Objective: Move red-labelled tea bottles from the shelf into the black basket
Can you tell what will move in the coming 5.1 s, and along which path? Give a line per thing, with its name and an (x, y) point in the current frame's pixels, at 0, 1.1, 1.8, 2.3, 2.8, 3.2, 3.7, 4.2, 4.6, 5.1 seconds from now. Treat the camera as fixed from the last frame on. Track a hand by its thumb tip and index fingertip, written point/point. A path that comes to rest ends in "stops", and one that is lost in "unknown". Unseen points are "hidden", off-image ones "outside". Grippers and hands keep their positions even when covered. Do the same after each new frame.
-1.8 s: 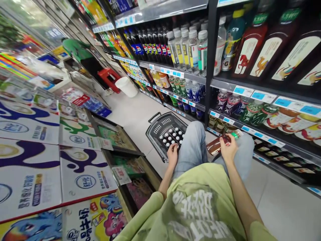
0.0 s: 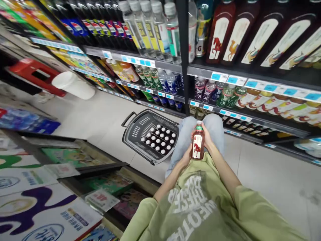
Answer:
red tea bottle with horse label: (198, 143) (205, 140) (204, 137) (203, 138) (204, 138) (201, 140) stops
left hand: (192, 141)/(201, 144) (209, 157)/(206, 142) (203, 148)/(201, 139) (195, 139)/(203, 143) (205, 145)/(203, 142) (195, 138)/(203, 144) (196, 139)/(202, 144) (196, 138)/(202, 143) (201, 141)/(201, 142) (205, 146)/(202, 140)
right hand: (202, 122)/(195, 128) (207, 123)/(205, 128) (209, 124)/(205, 125) (212, 124)/(208, 125) (207, 124)/(206, 126) (202, 124)/(201, 128) stops

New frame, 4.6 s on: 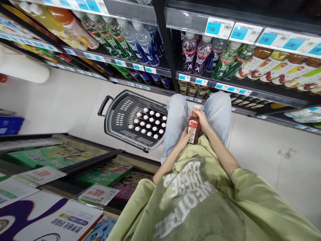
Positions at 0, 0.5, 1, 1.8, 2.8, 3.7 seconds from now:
left hand: (194, 127)/(194, 126) (199, 133)/(195, 125) (187, 126)/(197, 128) (194, 129)/(196, 125) unknown

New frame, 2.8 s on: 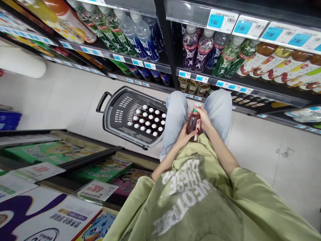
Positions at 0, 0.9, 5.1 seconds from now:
red tea bottle with horse label: (194, 124) (193, 128) (134, 105)

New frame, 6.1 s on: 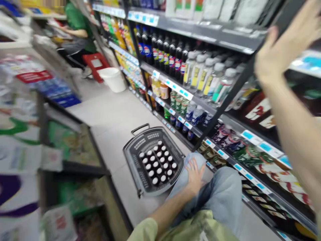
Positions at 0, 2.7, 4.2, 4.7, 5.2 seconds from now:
dark tea bottle with white and red label: hidden outside (221, 166) (223, 165) (223, 164)
left hand: (203, 180)/(201, 164) (201, 163)/(201, 155) (208, 170)/(207, 160) stops

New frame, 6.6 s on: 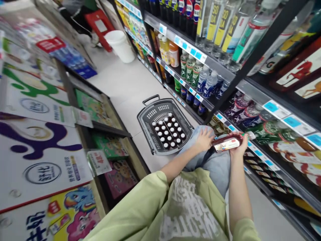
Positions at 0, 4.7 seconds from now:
dark tea bottle with white and red label: (230, 143) (159, 121)
left hand: (212, 143)/(215, 136) (161, 120)/(161, 118)

